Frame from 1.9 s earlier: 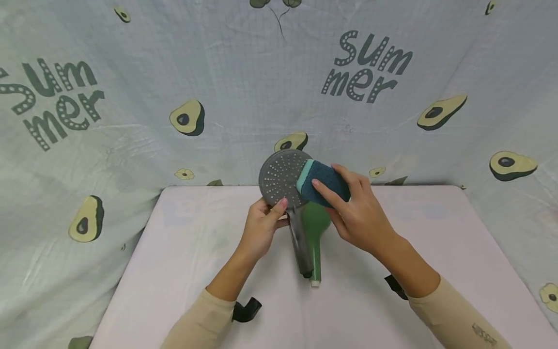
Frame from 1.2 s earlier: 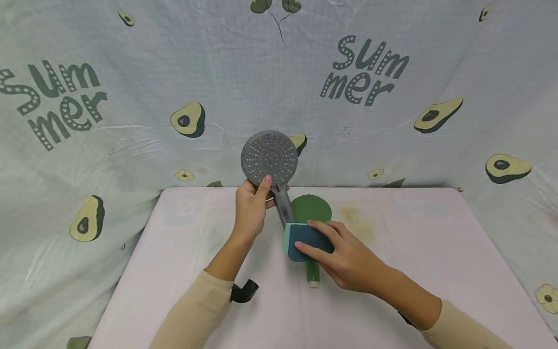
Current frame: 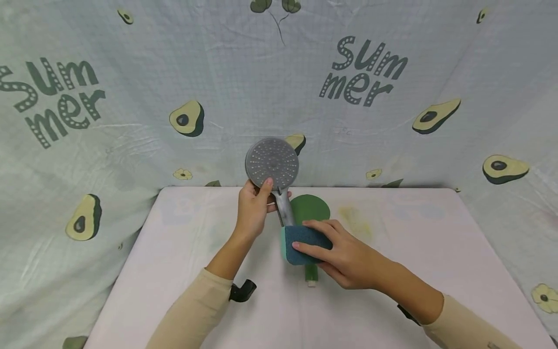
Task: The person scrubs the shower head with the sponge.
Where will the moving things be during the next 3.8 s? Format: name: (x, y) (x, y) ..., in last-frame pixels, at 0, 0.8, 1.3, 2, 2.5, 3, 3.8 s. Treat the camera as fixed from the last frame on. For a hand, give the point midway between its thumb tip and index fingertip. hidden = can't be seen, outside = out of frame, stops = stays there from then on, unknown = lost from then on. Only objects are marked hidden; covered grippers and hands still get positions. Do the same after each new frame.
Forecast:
blue and mint green sponge: (306, 244) (300, 224) (309, 230) (303, 241) (302, 240) (307, 217) (317, 235)
left hand: (269, 176) (264, 180) (269, 181) (268, 177) (259, 171) (258, 179) (253, 177)
right hand: (301, 251) (295, 236) (301, 238) (307, 248) (304, 248) (303, 224) (317, 237)

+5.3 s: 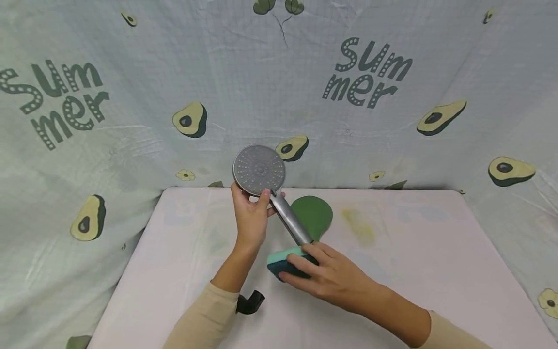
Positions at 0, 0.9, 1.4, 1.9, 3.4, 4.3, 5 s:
gray metallic shower head: (269, 185) (270, 193) (267, 192) (277, 193) (290, 188) (286, 183) (285, 187)
blue and mint green sponge: (291, 263) (337, 221) (338, 214) (332, 219) (307, 211) (308, 205) (305, 221)
left hand: (252, 180) (250, 180) (264, 183) (268, 184) (282, 192) (283, 188) (281, 187)
right hand: (288, 274) (332, 231) (333, 224) (329, 231) (301, 221) (305, 215) (306, 230)

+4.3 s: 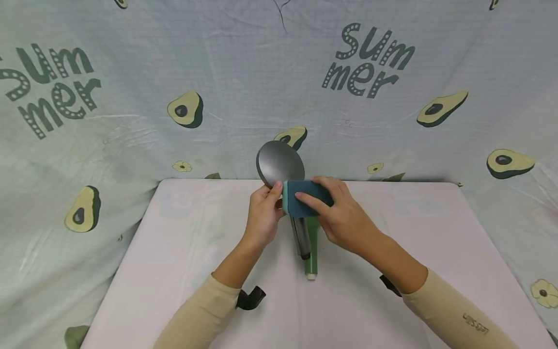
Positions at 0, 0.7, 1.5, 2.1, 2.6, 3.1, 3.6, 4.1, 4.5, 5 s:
gray metallic shower head: (284, 175) (284, 179) (282, 178) (278, 171) (285, 171) (273, 164) (265, 166) (270, 163) (269, 166) (261, 167)
blue and mint green sponge: (307, 198) (303, 213) (303, 220) (314, 232) (310, 194) (323, 232) (300, 239) (314, 229) (309, 236) (319, 240)
left hand: (282, 180) (280, 179) (271, 173) (266, 165) (275, 170) (258, 158) (252, 157) (258, 156) (256, 158) (250, 160)
right hand: (303, 207) (305, 223) (298, 227) (312, 231) (306, 201) (316, 244) (297, 247) (309, 238) (302, 249) (315, 251)

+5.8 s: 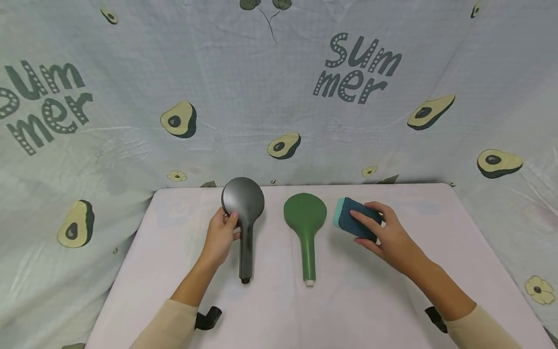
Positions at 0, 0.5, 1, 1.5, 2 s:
gray metallic shower head: (245, 213) (242, 223) (239, 226) stops
blue and mint green sponge: (357, 218) (374, 208) (389, 199) (399, 199) (398, 203)
left hand: (232, 207) (231, 215) (222, 219) (218, 218) (214, 213)
right hand: (350, 228) (367, 214) (383, 202) (397, 200) (397, 205)

